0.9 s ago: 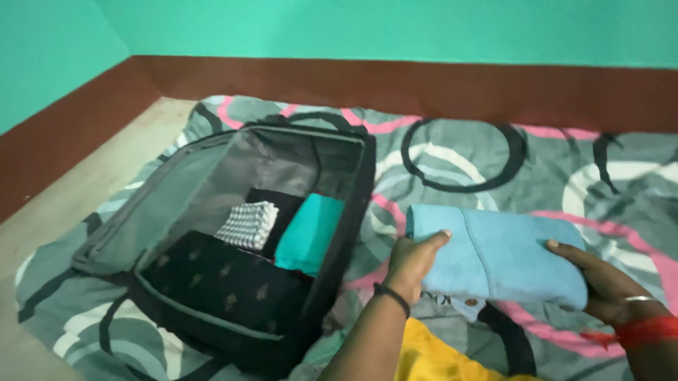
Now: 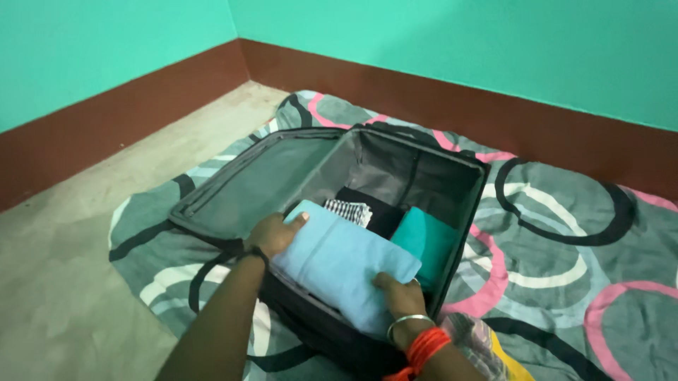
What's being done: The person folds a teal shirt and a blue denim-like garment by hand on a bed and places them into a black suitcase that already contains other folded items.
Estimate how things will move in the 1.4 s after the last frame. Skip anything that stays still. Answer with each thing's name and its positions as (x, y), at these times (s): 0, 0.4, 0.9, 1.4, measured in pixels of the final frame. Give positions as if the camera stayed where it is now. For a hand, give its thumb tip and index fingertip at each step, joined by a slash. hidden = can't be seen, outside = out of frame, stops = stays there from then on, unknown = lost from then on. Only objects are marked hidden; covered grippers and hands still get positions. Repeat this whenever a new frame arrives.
folded light blue garment: (345, 262) (344, 259) (400, 170) (400, 169)
left hand: (308, 216)/(283, 220) (309, 218)/(284, 220) (364, 137)/(352, 135) (372, 144)/(358, 144)
right hand: (376, 275)/(381, 269) (368, 272)/(379, 278) (420, 184)/(427, 187) (421, 174)/(435, 173)

